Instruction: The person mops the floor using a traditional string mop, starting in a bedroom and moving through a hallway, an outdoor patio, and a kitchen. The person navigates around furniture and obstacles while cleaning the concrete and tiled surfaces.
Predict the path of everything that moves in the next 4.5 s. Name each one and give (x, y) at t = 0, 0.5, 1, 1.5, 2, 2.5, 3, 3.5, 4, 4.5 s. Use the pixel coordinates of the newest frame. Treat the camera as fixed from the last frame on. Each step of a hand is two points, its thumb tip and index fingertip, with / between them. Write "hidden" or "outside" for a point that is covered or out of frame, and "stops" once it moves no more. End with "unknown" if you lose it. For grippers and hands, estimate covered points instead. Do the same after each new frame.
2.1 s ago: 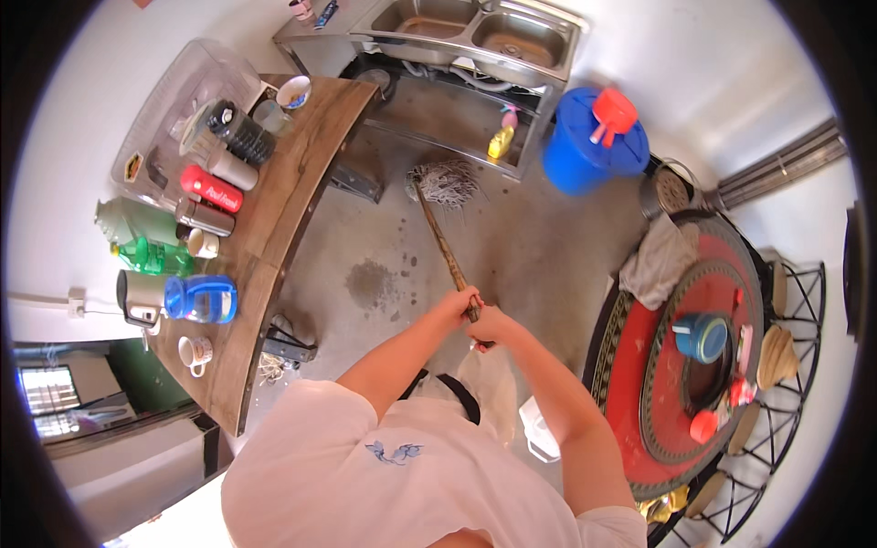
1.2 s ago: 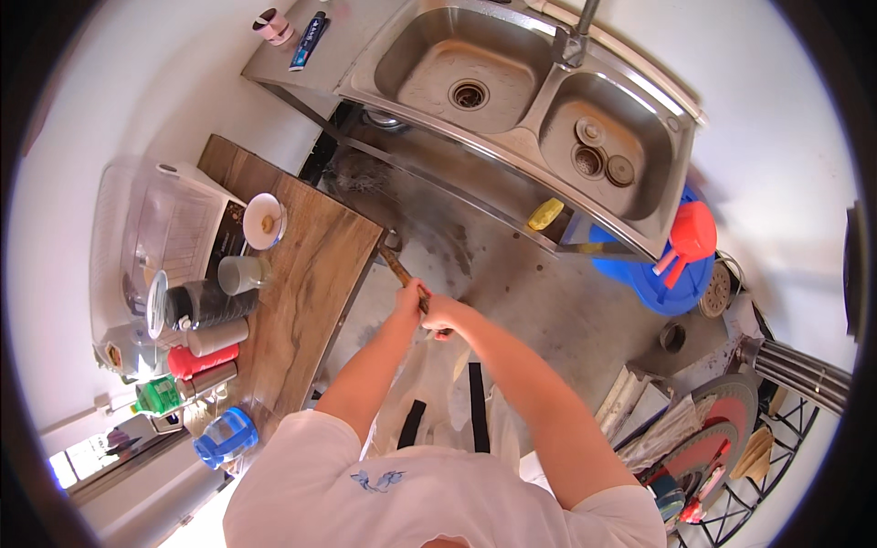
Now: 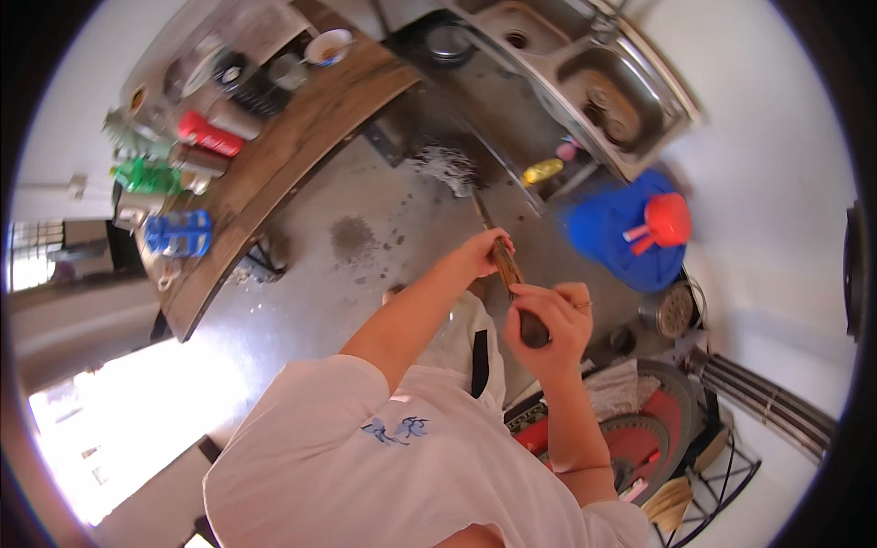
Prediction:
string mop with wooden handle: (488, 223) (298, 262) (251, 292) (316, 266) (330, 321) (236, 409) (244, 432) (301, 361) (418, 272) (299, 367)
left hand: (509, 236)/(506, 240) (354, 262)/(353, 266) (283, 285)/(287, 289) (373, 261)/(379, 268) (397, 314)/(398, 321) (271, 385)/(276, 387) (279, 414)/(282, 415) (354, 333)/(362, 334) (475, 272)/(474, 280) (367, 353)/(370, 355)
right hand: (525, 306)/(532, 304) (262, 348)/(262, 352) (266, 350)/(265, 348) (362, 335)/(360, 336) (289, 402)/(298, 408) (234, 476)/(233, 476) (248, 465)/(247, 466) (326, 388)/(330, 393) (410, 376)/(412, 375) (285, 468)/(295, 464)

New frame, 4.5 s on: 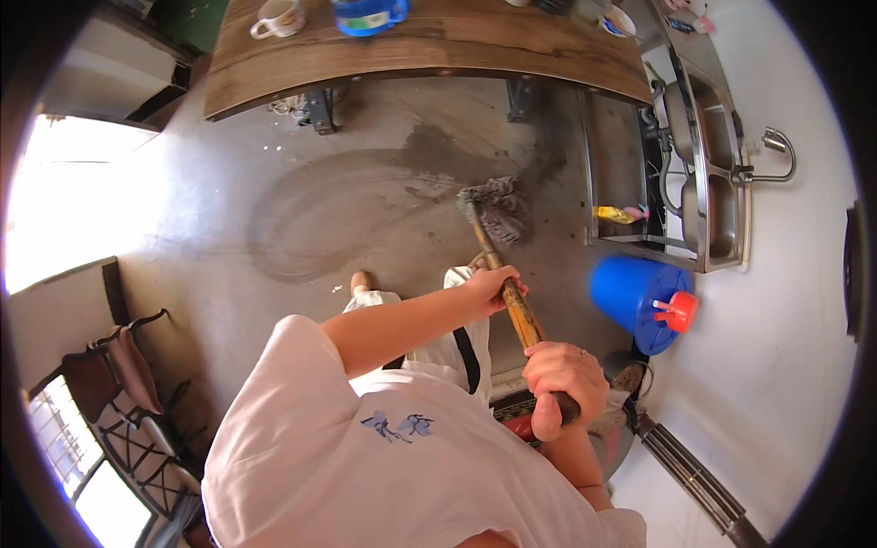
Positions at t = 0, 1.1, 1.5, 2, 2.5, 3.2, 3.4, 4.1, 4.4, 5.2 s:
string mop with wooden handle: (486, 247) (366, 315) (591, 371) (630, 379) (599, 382) (426, 352) (440, 349) (647, 374) (653, 367) (552, 380)
left hand: (517, 272)/(515, 276) (430, 279)/(436, 289) (583, 370)/(568, 387) (599, 368)/(593, 369) (553, 357)/(557, 352) (395, 301)/(396, 296) (403, 295)/(410, 290) (602, 360)/(605, 357) (628, 359)/(627, 357) (496, 354)/(490, 337)
right hand: (539, 388)/(542, 383) (524, 295)/(516, 310) (637, 444)/(626, 451) (635, 386)/(636, 393) (618, 380)/(620, 384) (519, 338)/(512, 335) (570, 352)/(563, 347) (701, 381)/(701, 385) (668, 384)/(666, 386) (527, 406)/(522, 400)

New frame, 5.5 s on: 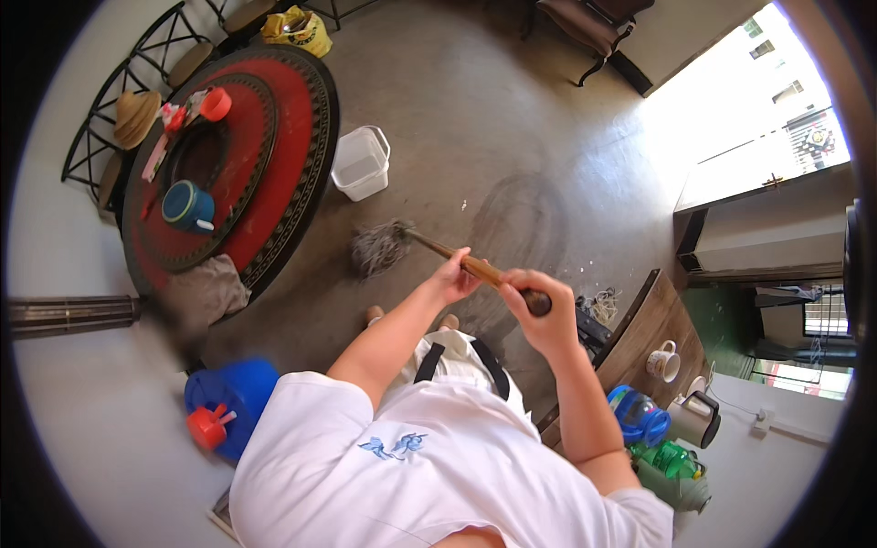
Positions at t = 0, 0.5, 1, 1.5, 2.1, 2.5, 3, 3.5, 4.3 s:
string mop with wooden handle: (436, 247) (530, 170) (502, 117) (454, 178) (482, 90) (448, 3) outside outside (267, 22)
left hand: (468, 248)/(480, 259) (539, 215)/(537, 221) (533, 163)/(532, 166) (462, 205)/(463, 206) (473, 129)/(475, 128) (466, 32)/(465, 32) outside outside (285, 36)/(286, 36)
right hand: (510, 288)/(513, 290) (530, 223)/(535, 222) (596, 96)/(594, 99) (531, 103)/(530, 109) (502, 20)/(508, 22) outside outside outside outside

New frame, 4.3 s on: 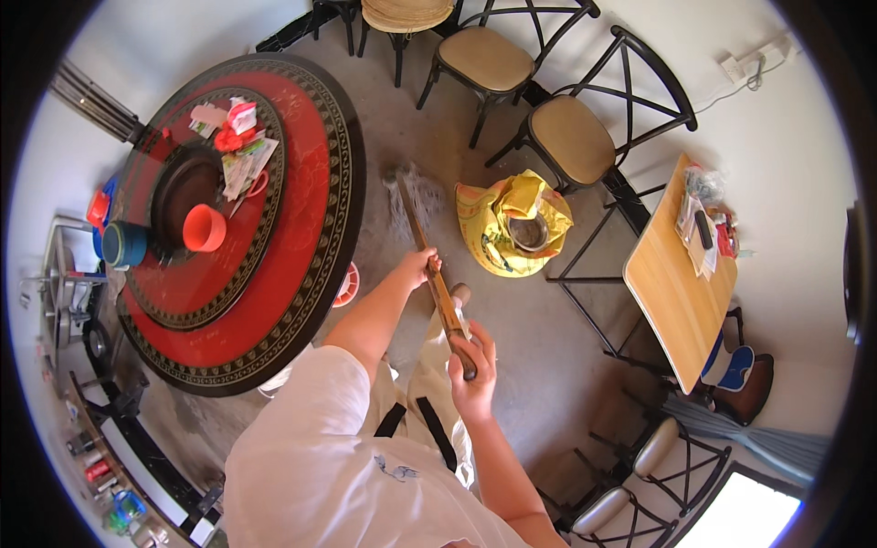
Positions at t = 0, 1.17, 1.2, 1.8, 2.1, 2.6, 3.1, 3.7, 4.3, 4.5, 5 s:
string mop with wooden handle: (419, 240) (368, 51) (365, 49) (383, 75) (416, 62) (319, 53) (341, 64) (484, 66) (489, 32) (492, 65) (552, 279)
left hand: (438, 255)/(436, 258) (392, 67)/(390, 73) (387, 62)/(385, 67) (460, 111)/(452, 121) (470, 77)/(472, 79) (331, 71)/(335, 74) (375, 86)/(379, 94) (523, 105)/(530, 111) (486, 83)/(479, 81) (476, 111)/(471, 105) (512, 267)/(515, 271)
right hand: (457, 354)/(462, 340) (413, 78)/(419, 80) (408, 75)/(414, 77) (486, 117)/(492, 117) (523, 60)/(525, 59) (375, 39)/(369, 36) (418, 44)/(416, 45) (582, 81)/(581, 78) (530, 8)/(534, 10) (543, 53)/(543, 56) (638, 284)/(629, 287)

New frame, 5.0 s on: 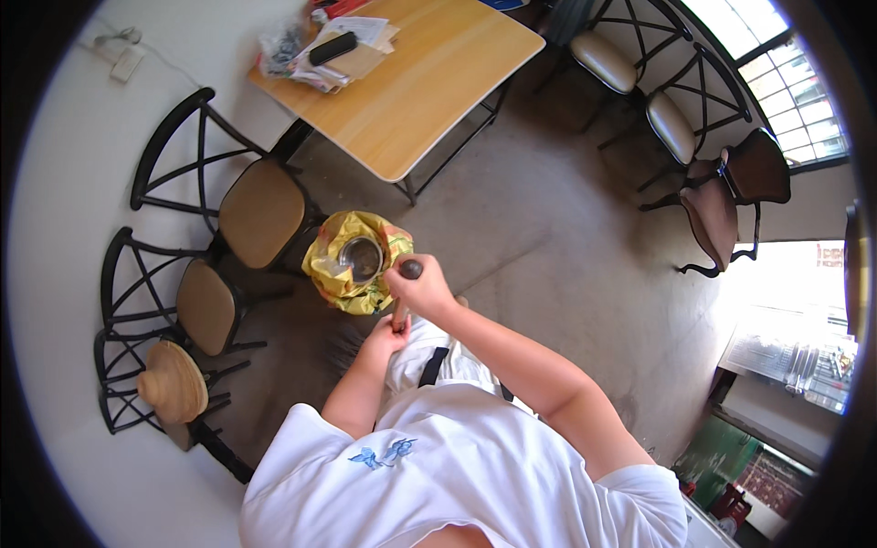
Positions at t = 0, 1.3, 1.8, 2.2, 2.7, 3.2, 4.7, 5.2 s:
string mop with wooden handle: (400, 315) (607, 142) (674, 201) (698, 198) (629, 120) (558, 144) (554, 147) (536, 134)
left hand: (396, 312)/(399, 310) (614, 175)/(612, 181) (659, 224)/(659, 226) (662, 209)/(660, 215) (574, 123)/(569, 129) (558, 173)/(559, 176) (561, 177)/(563, 189) (523, 156)/(521, 163)
right hand: (388, 273)/(394, 281) (708, 189)/(707, 192) (746, 224)/(748, 229) (735, 209)/(744, 211) (744, 210)/(741, 199) (623, 217)/(611, 211) (631, 215)/(628, 212) (592, 205)/(585, 206)

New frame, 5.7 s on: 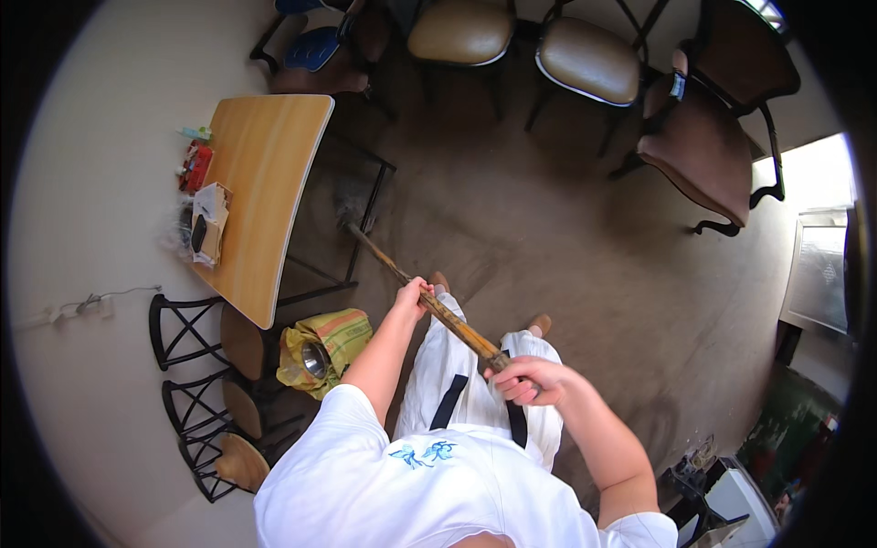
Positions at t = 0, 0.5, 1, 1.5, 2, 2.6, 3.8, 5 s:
string mop with wooden handle: (395, 270) (514, 311) (505, 228) (486, 147) (490, 213) (491, 211) (584, 184) (631, 299)
left hand: (425, 278)/(424, 282) (539, 314)/(542, 320) (520, 270)/(517, 276) (491, 180)/(483, 178) (499, 275)/(487, 264) (495, 244)/(486, 244) (575, 205)/(566, 203) (614, 328)/(609, 318)
right hand: (501, 376)/(495, 374) (656, 432)/(645, 424) (528, 389)/(533, 382) (478, 205)/(486, 200) (509, 365)/(508, 359) (500, 335)/(502, 327) (561, 237)/(563, 236) (575, 413)/(577, 413)

